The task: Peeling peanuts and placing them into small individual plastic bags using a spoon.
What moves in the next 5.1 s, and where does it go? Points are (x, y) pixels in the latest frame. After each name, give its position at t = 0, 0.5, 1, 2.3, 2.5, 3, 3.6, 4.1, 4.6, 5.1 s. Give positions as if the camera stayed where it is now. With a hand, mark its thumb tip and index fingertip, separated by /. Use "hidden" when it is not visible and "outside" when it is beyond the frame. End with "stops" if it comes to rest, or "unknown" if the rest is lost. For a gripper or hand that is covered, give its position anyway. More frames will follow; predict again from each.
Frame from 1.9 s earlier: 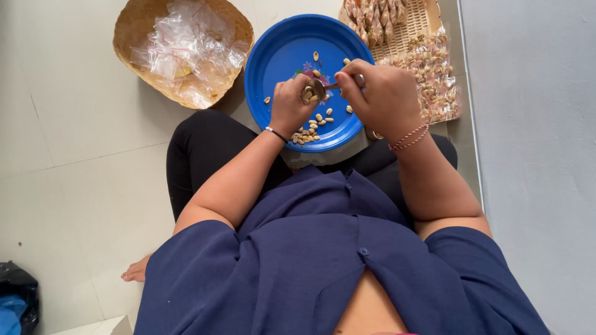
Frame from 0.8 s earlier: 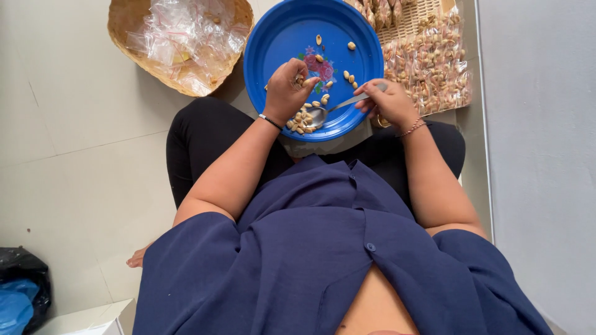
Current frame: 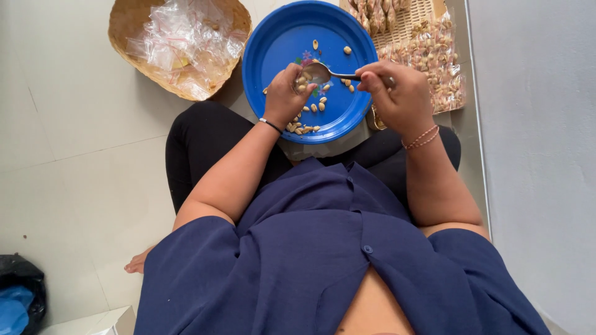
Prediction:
metal spoon: (345, 76) (366, 63) (350, 95) (337, 100) (337, 100) (337, 100) (337, 100) (337, 71) (318, 90) (367, 61)
small clear plastic bag: (302, 83) (298, 85) (296, 88) (315, 76) (313, 77) (306, 81) (291, 72) (263, 58) (268, 60) (292, 68)
left hand: (315, 86)/(303, 76) (317, 87)/(305, 79) (323, 95)/(310, 76) (313, 83)/(317, 73) (316, 84)/(316, 69) (318, 89)/(314, 71) (313, 80)/(303, 63) (285, 56)/(270, 60) (290, 60)/(280, 52) (306, 67)/(294, 67)
right hand: (362, 74)/(361, 73) (405, 49)/(393, 56) (374, 85)/(381, 82) (321, 81)/(325, 75) (323, 80)/(324, 79) (319, 83)/(319, 82) (375, 64)/(390, 59) (373, 56)/(367, 57) (350, 68)/(343, 73) (421, 46)/(414, 44)

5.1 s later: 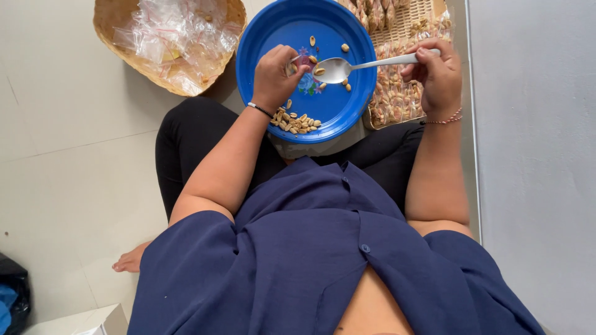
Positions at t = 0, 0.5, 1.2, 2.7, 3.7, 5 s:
metal spoon: (371, 64) (364, 70) (347, 102) (358, 93) (346, 102) (346, 102)
small clear plastic bag: (293, 66) (308, 72) (296, 64) (306, 70) (318, 93) (326, 76)
left hand: (307, 66)/(295, 65) (314, 74)/(312, 65) (312, 64)/(299, 63) (325, 79)/(317, 74) (333, 102)/(328, 100) (316, 72)/(325, 70)
right hand: (422, 51)/(415, 49) (397, 61)/(391, 62) (383, 86)/(376, 86) (393, 82)/(386, 81) (322, 93)/(323, 88) (352, 79)/(344, 45)

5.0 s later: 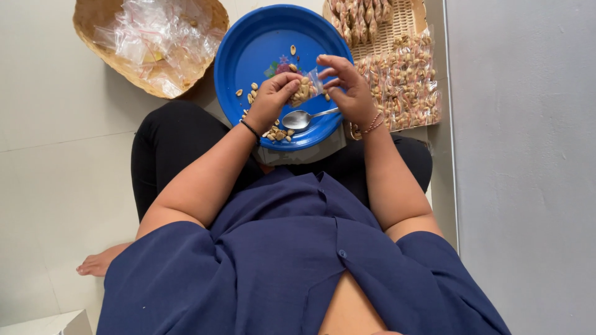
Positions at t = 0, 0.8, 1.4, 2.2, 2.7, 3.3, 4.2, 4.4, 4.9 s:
small clear plastic bag: (305, 88) (308, 90) (313, 85) (304, 89) (320, 91) (416, 41) (419, 45) (427, 47) (414, 57)
left hand: (297, 84)/(305, 82) (310, 98)/(310, 88) (303, 87)/(304, 78) (309, 100)/(307, 75) (317, 102)/(317, 84) (316, 87)/(316, 64) (318, 79)/(319, 61) (316, 75)/(317, 59) (193, 52)/(178, 39)
right hand: (330, 92)/(323, 60) (311, 93)/(314, 75) (314, 94)/(317, 78) (323, 87)/(319, 80) (319, 94)/(326, 96) (422, 40)/(425, 48) (419, 43)/(422, 51) (422, 53)/(432, 49) (427, 73)/(428, 73)

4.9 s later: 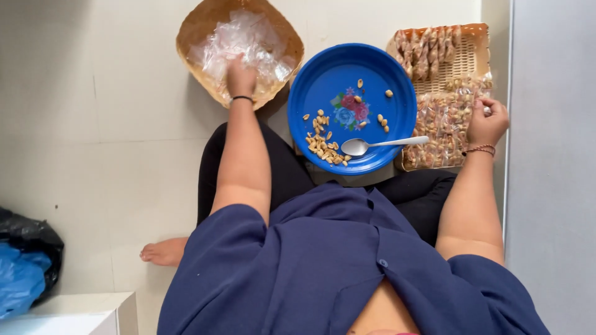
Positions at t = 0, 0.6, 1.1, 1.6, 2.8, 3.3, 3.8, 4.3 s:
small clear plastic bag: hidden hidden hidden (254, 71) (371, 111) (378, 119) (382, 117) (372, 118)
left hand: (254, 65)/(243, 53) (258, 96)/(254, 80) (271, 98)/(268, 100) (255, 79)/(258, 68) (371, 126)/(368, 124) (369, 123)/(370, 125) (374, 120)/(373, 126) (372, 131)/(377, 109)
right hand: (478, 102)/(479, 102) (469, 104)/(467, 103) (470, 99)/(468, 100) (471, 100)/(469, 101) (372, 123)/(377, 129) (374, 127)/(375, 130) (389, 121)/(388, 123) (388, 124)/(378, 123)

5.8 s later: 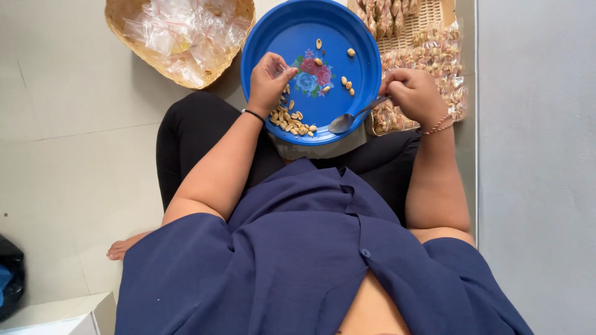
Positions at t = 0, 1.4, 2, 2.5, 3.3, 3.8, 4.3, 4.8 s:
metal spoon: (363, 111) (417, 74) (394, 71) (384, 68) (402, 49) (362, 64) (399, 67) (366, 84)
small clear plastic bag: (280, 71) (333, 76) (346, 81) (345, 78) (333, 73) (313, 61) stops
left hand: (296, 70)/(285, 68) (351, 84)/(339, 73) (357, 87)/(353, 74) (362, 84)/(350, 74) (340, 82)/(336, 56) (328, 59)/(319, 57) stops
right hand: (394, 87)/(381, 93) (472, 67)/(461, 68) (415, 68)/(420, 62) (399, 65)/(405, 62) (435, 50)/(431, 48) (391, 67)/(386, 65) (426, 79)/(424, 73) (396, 94)/(391, 87)

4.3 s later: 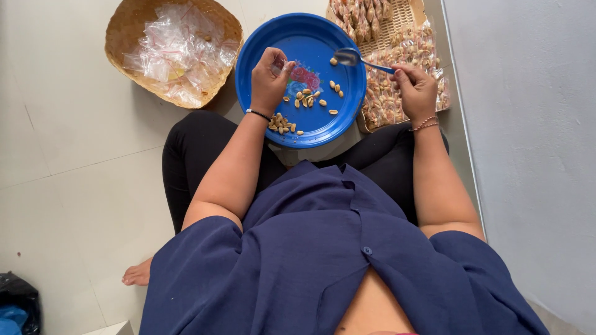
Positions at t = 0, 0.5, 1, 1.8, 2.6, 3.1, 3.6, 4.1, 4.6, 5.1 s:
metal spoon: (371, 64) (342, 84) (377, 73) (362, 106) (339, 100) (367, 61) (337, 66) (339, 60) (312, 76) (335, 85)
small clear plastic bag: (280, 66) (282, 68) (281, 68) (282, 69) (282, 70) (300, 79) (305, 80) (297, 76) (267, 61) (265, 65)
left hand: (297, 63)/(286, 61) (297, 65)/(288, 62) (297, 65)/(288, 62) (297, 65)/(288, 64) (299, 66)/(288, 67) (314, 81)/(304, 75) (317, 80)/(308, 75) (308, 77)/(301, 67) (285, 56)/(270, 53) (281, 58)/(269, 57)
right hand: (397, 72)/(394, 66) (371, 89)/(365, 84) (407, 77)/(402, 71) (383, 90)/(378, 92) (367, 92)/(361, 91) (407, 40)/(402, 43) (354, 54)/(350, 56) (370, 50)/(362, 54) (337, 71)/(331, 69) (365, 77)/(360, 76)

